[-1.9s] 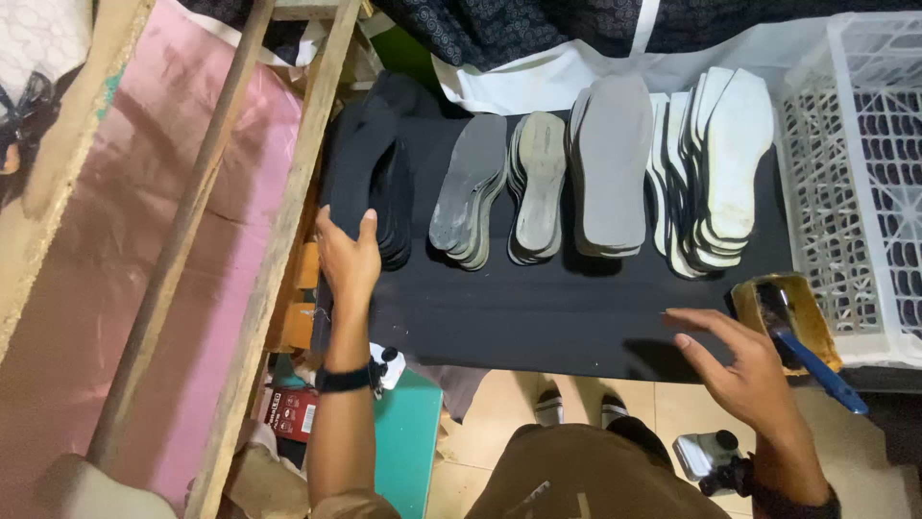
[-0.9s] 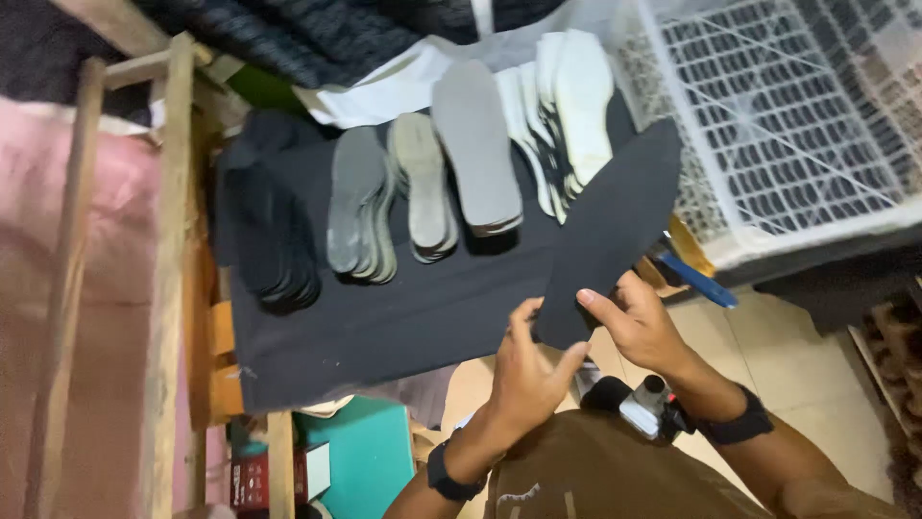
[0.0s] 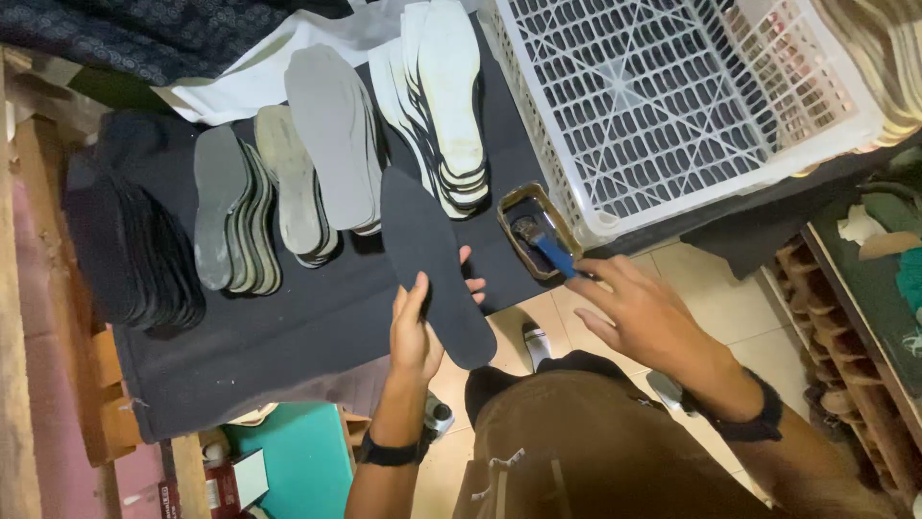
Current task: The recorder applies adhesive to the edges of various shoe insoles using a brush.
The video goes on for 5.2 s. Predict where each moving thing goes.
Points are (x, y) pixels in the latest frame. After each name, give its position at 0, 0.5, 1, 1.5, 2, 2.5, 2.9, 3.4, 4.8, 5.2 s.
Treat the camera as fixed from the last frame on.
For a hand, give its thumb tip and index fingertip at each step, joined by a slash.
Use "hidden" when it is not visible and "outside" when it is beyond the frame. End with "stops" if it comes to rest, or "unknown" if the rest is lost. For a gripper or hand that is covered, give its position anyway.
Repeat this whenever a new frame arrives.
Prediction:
black insole: (435, 268) (447, 279) (437, 271) (413, 268) (388, 293) (371, 315) (355, 315) (380, 328) (374, 319) (368, 323)
blue-handled glue brush: (549, 251) (543, 252) (561, 252) (550, 251) (438, 323) (390, 290) (391, 368) (419, 322) (431, 322) (402, 321)
left hand: (421, 272)/(443, 246) (402, 284)/(464, 259) (388, 262)/(452, 244) (373, 252)/(430, 236) (344, 272)/(422, 274) (329, 302)/(404, 289) (307, 298)/(389, 289) (328, 307)/(412, 297) (326, 297)/(404, 279) (322, 307)/(394, 290)
right hand: (581, 316)/(572, 283) (565, 278)/(543, 253) (554, 261)/(554, 240) (541, 264)/(542, 243) (418, 344)/(419, 323) (356, 327)/(346, 310) (370, 409)/(358, 390) (404, 340)/(396, 319) (407, 354)/(402, 338) (387, 360)/(368, 345)

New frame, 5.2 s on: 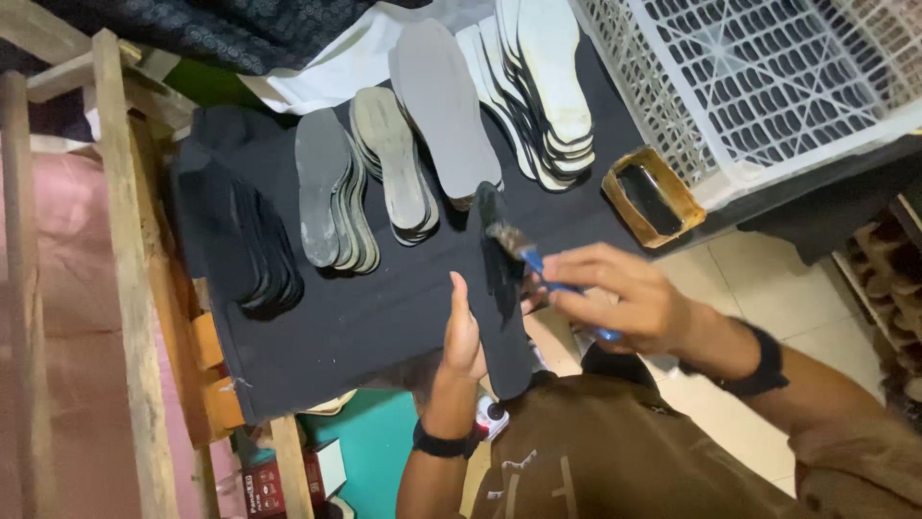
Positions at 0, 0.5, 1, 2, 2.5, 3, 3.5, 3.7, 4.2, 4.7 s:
black insole: (498, 290) (503, 286) (541, 280) (582, 290) (581, 272) (543, 254) (565, 261) (555, 256) (540, 253) (570, 257)
blue-handled glue brush: (552, 281) (586, 335) (630, 256) (704, 302) (689, 235) (673, 311) (673, 168) (630, 224) (653, 297) (649, 185)
left hand: (453, 273)/(522, 257) (452, 268)/(520, 245) (496, 262)/(554, 245) (528, 269)/(594, 240) (528, 256)/(589, 223) (489, 248)/(541, 206) (519, 247)/(569, 213) (512, 247)/(563, 220) (490, 246)/(541, 205) (530, 245)/(564, 210)
right hand: (565, 311)/(555, 293) (595, 356)/(594, 341) (637, 283)/(638, 267) (711, 327)/(714, 310) (693, 265)/(705, 249) (687, 340)/(683, 323) (673, 190)/(685, 169) (629, 255)/(637, 239) (669, 320)/(660, 306) (649, 208)/(657, 191)

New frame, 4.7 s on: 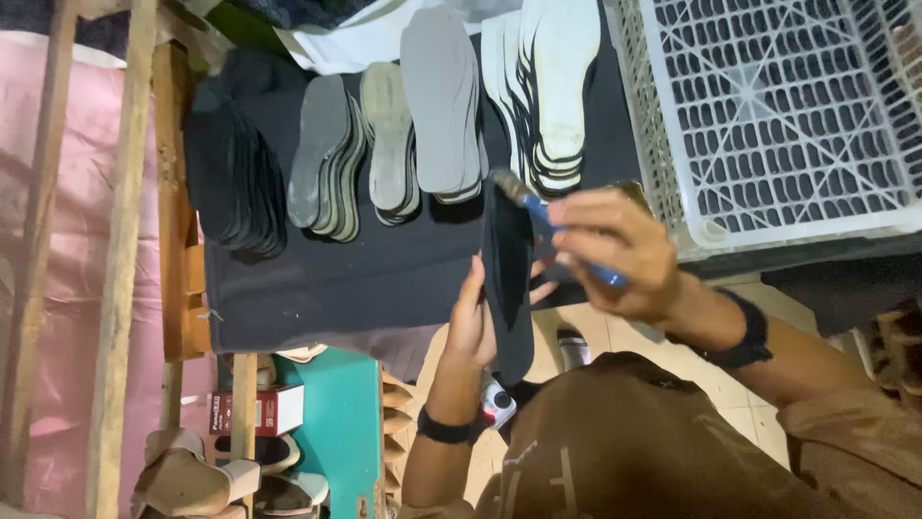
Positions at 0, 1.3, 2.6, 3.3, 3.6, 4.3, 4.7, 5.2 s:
black insole: (509, 277) (497, 260) (513, 249) (513, 247) (523, 248) (508, 226) stops
blue-handled glue brush: (559, 229) (555, 292) (596, 208) (595, 229) (576, 224) (555, 290) (560, 261) (576, 262)
left hand: (471, 257)/(517, 231) (450, 243)/(509, 218) (468, 237)/(529, 217) (462, 227)/(530, 208) (475, 226)/(533, 204) (472, 224)/(513, 197) (476, 220)/(535, 208) (472, 218)/(530, 204)
right hand: (559, 250)/(560, 237) (562, 316)/(557, 299) (615, 206)/(612, 197) (607, 234)/(607, 221) (570, 244)/(578, 225) (561, 317)/(561, 299) (564, 287)/(567, 274) (583, 272)/(584, 256)

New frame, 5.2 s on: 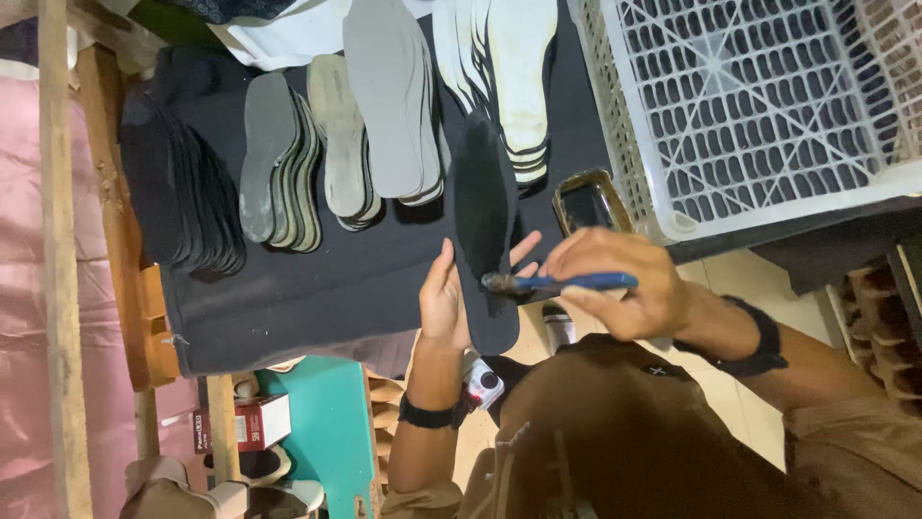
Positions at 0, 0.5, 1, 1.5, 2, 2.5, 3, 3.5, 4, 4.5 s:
black insole: (484, 231) (485, 229) (497, 230) (481, 234) (500, 246) (491, 255) (494, 263) (480, 264) (462, 253) (425, 245)
blue-handled glue brush: (558, 283) (535, 311) (554, 278) (529, 334) (559, 304) (530, 338) (551, 342) (535, 349) (543, 355) (535, 413)
left hand: (443, 235)/(503, 212) (451, 238)/(478, 207) (453, 240)/(484, 203) (445, 246)/(471, 209) (463, 261)/(491, 225) (455, 265)/(491, 239) (456, 279)/(479, 245) (453, 289)/(481, 247) (429, 291)/(454, 241) (400, 280)/(413, 231)
right hand: (565, 293)/(565, 277) (541, 333)/(539, 322) (564, 277)/(558, 268) (535, 359)/(533, 348) (567, 304)/(567, 294) (533, 363)/(532, 350) (560, 353)/(558, 341) (540, 374)/(540, 362) (547, 375)/(551, 360) (541, 438)/(538, 422)

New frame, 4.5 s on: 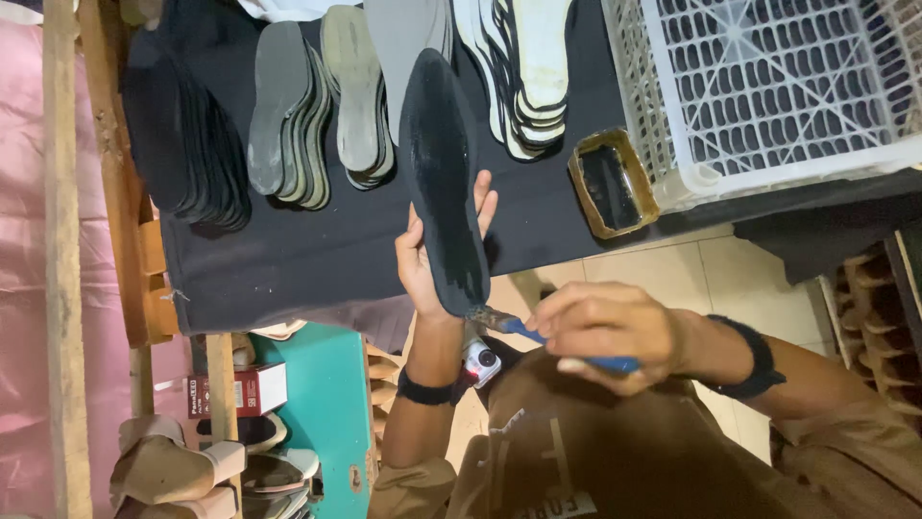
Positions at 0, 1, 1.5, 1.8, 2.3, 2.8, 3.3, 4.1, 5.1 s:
black insole: (444, 185) (461, 175) (443, 167) (447, 166) (469, 166) (487, 167) (494, 164) (513, 157) (445, 240)
blue-handled glue brush: (553, 342) (533, 293) (555, 266) (545, 317) (573, 316) (615, 297) (631, 296) (629, 284) (469, 275)
left hand: (417, 219)/(432, 169) (441, 218)/(458, 164) (425, 214)/(441, 168) (430, 209)/(441, 160) (456, 212)/(468, 162) (471, 220)/(479, 163) (477, 213)/(483, 156) (489, 199)/(503, 147) (412, 239)/(442, 205)
right hand: (558, 367)/(557, 348) (537, 321)/(538, 306) (561, 286)/(562, 269) (553, 344)/(550, 328) (579, 340)/(580, 325) (624, 306)/(624, 291) (639, 309)/(637, 294) (640, 297)/(636, 281) (467, 299)/(468, 290)

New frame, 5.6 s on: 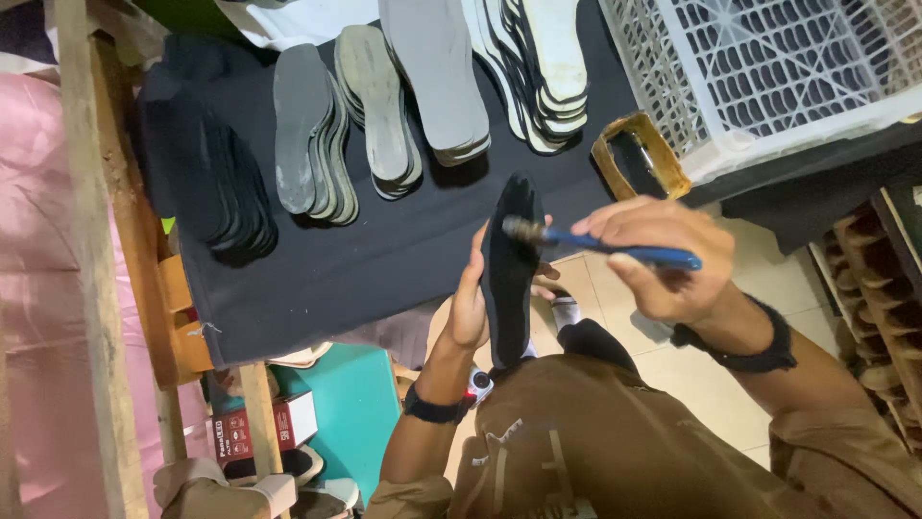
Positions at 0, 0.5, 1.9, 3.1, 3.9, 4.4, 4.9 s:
black insole: (510, 271) (481, 275) (441, 299) (438, 287) (456, 294) (441, 278) (469, 275)
blue-handled glue brush: (601, 245) (529, 337) (496, 333) (485, 352) (501, 288) (499, 354) (539, 293)
left hand: (471, 250)/(505, 210) (429, 255)/(472, 212) (386, 278)/(438, 233) (382, 263)/(441, 230) (411, 266)/(469, 253) (384, 250)/(453, 228) (412, 246)/(483, 231)
right hand: (608, 252)/(610, 235) (530, 358)/(528, 347) (500, 354)/(500, 344) (511, 389)/(485, 359) (503, 303)/(499, 295) (505, 367)/(498, 361) (538, 310)/(540, 294)

